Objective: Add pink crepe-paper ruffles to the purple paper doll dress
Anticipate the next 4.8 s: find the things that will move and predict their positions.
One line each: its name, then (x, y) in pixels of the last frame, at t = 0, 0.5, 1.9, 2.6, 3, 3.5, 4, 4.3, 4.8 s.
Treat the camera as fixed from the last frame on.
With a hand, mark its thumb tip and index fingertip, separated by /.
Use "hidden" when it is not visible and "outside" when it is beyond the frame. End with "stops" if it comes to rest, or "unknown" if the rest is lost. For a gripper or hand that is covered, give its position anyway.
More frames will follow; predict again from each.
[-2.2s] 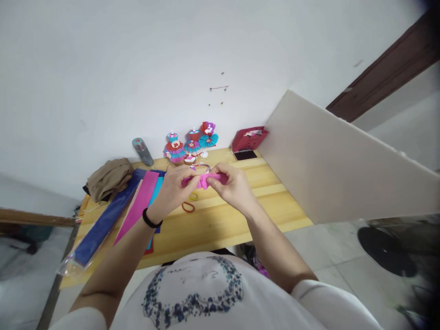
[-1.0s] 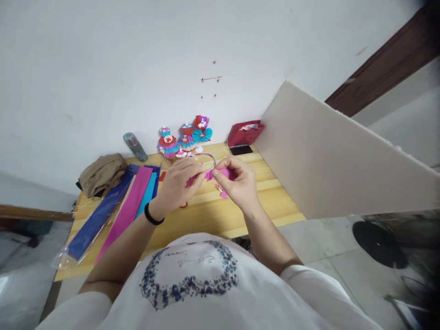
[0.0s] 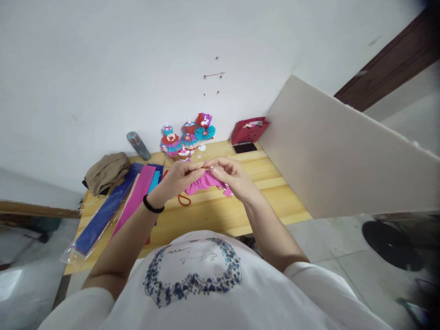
thin roll of white tape: (205, 166) (205, 167) (198, 160) stops
left hand: (206, 171)/(189, 181) (205, 175)/(195, 185) (199, 168)/(198, 179) (201, 170)/(199, 180) (201, 169)/(198, 179) (199, 170)/(196, 183) (200, 170)/(197, 182) stops
right hand: (209, 169)/(204, 170) (211, 171)/(210, 169) (206, 172)/(207, 179) (207, 174)/(208, 179) (208, 174)/(207, 176) stops

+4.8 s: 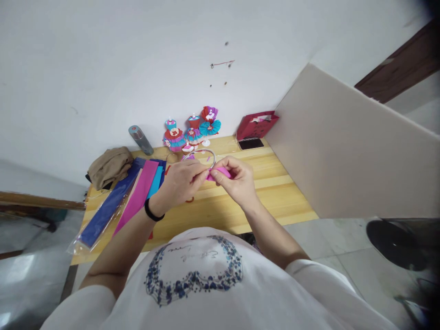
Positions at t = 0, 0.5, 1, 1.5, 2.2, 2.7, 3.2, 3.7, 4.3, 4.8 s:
pink crepe-paper ruffle strip: (210, 175) (211, 178) (202, 171) (201, 167) (196, 171) (194, 170) (192, 171) (199, 181) stops
thin roll of white tape: (204, 159) (205, 159) (202, 160) (195, 153) hidden hidden hidden (193, 165) stops
left hand: (207, 169)/(205, 180) (207, 174)/(204, 184) (199, 166)/(192, 179) (192, 164)/(188, 176) (193, 164)/(185, 177) (191, 163)/(178, 176) (188, 167)/(183, 178) (191, 176)/(192, 179) (193, 175)/(194, 181) (195, 176)/(196, 183)
right hand: (209, 171)/(214, 174) (205, 173)/(221, 173) (233, 162)/(230, 170) (207, 169)/(209, 176) (196, 177)/(203, 180) (190, 181)/(200, 188) (213, 171)/(215, 181) (202, 173)/(210, 178) (199, 178)/(201, 182) (202, 180)/(204, 185)

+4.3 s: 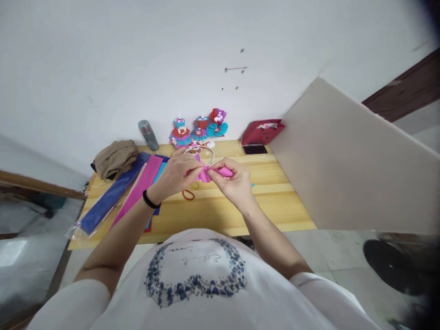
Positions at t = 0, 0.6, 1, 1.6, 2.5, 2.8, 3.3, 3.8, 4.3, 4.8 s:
pink crepe-paper ruffle strip: (206, 174) (208, 176) (211, 176) (212, 177) (215, 174) (218, 171) (213, 166) (214, 174) (208, 178) (214, 172)
thin roll of white tape: (203, 157) (206, 158) (208, 157) (210, 158) (213, 158) (211, 161) (206, 156) (210, 162) (208, 164) (208, 159)
left hand: (203, 167)/(202, 174) (205, 168)/(204, 175) (205, 169)/(207, 174) (208, 171)/(207, 179) (209, 169)/(213, 173) (209, 170)/(211, 176) (204, 165)/(200, 174) (208, 170)/(206, 176) (210, 171)/(200, 183) (206, 169)/(205, 178)

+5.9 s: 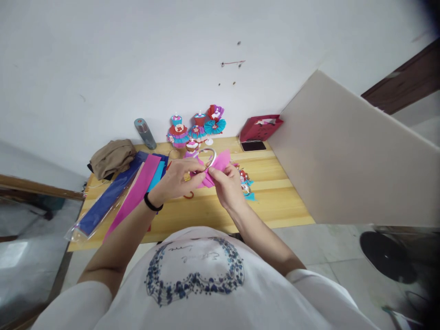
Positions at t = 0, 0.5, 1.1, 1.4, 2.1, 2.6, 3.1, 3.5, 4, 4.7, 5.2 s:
pink crepe-paper ruffle strip: (212, 171) (207, 175) (208, 176) (209, 178) (209, 180) (211, 179) (204, 184) (203, 176) (204, 174) (207, 181) (211, 179)
thin roll of white tape: (206, 158) (205, 162) (205, 162) (206, 162) (207, 163) (207, 161) (205, 167) (204, 164) (201, 160) (209, 167) (208, 160)
left hand: (204, 171)/(202, 181) (201, 170)/(199, 181) (199, 172)/(200, 182) (202, 173)/(202, 183) (203, 176)/(204, 184) (205, 176)/(202, 188) (208, 174)/(195, 187) (203, 169)/(186, 180) (202, 166)/(188, 180) (209, 174)/(203, 184) (207, 170)/(208, 178)
right hand: (205, 169)/(209, 169) (208, 168)/(212, 170) (209, 172)/(212, 173) (210, 173)/(212, 177) (209, 176)/(212, 178) (207, 177)/(211, 175) (207, 174)/(210, 176) (208, 177)/(214, 181) (209, 180)/(213, 185) (214, 171)/(217, 172) (212, 172)/(216, 177)

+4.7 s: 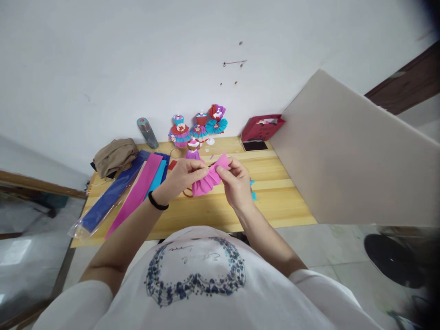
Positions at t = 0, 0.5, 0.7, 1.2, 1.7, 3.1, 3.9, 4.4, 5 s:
pink crepe-paper ruffle strip: (208, 178) (213, 176) (212, 175) (213, 174) (208, 180) (207, 172) (207, 172) (207, 176) (174, 180)
thin roll of white tape: (210, 164) (209, 157) (209, 155) (211, 154) (211, 162) (208, 154) (207, 152) (208, 157) (180, 167)
left hand: (211, 171)/(204, 181) (209, 167)/(209, 174) (209, 166)/(211, 172) (210, 166)/(211, 173) (210, 171)/(206, 179) (205, 164)/(203, 174) (205, 163)/(206, 173) (205, 169)/(203, 179) (170, 170)/(169, 178)
right hand: (215, 167)/(219, 169) (214, 168)/(217, 173) (213, 169)/(216, 174) (211, 166)/(217, 166) (211, 168)/(214, 171) (211, 164)/(213, 166) (212, 164)/(215, 166) (214, 164)/(218, 170) (185, 189)/(187, 185)

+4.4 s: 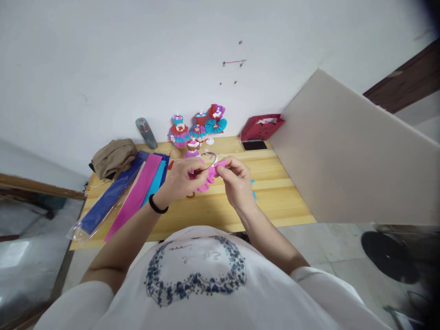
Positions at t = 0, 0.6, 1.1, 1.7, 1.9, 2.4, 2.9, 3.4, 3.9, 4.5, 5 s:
pink crepe-paper ruffle strip: (208, 178) (175, 182) (177, 183) (230, 178) (233, 178) (234, 176) (235, 174) (252, 172) (245, 173) (224, 172) (218, 173)
thin roll of white tape: (209, 159) (181, 169) (201, 166) (228, 164) (232, 163) (233, 162) (235, 159) (258, 159) (249, 157) (230, 159) (222, 156)
red and yellow scissors: (190, 195) (191, 184) (208, 188) (252, 199) (253, 196) (253, 195) (255, 186) (280, 187) (271, 183) (265, 184) (253, 188)
left hand: (206, 170)/(203, 181) (170, 172)/(169, 180) (174, 180)/(175, 183) (232, 176)/(229, 184) (237, 176)/(232, 183) (238, 173)/(230, 181) (242, 169)/(233, 174) (262, 165)/(257, 171) (253, 165)/(248, 171) (229, 164)/(226, 172) (221, 165)/(219, 168)
right hand: (215, 166)/(219, 171) (185, 189)/(187, 186) unknown

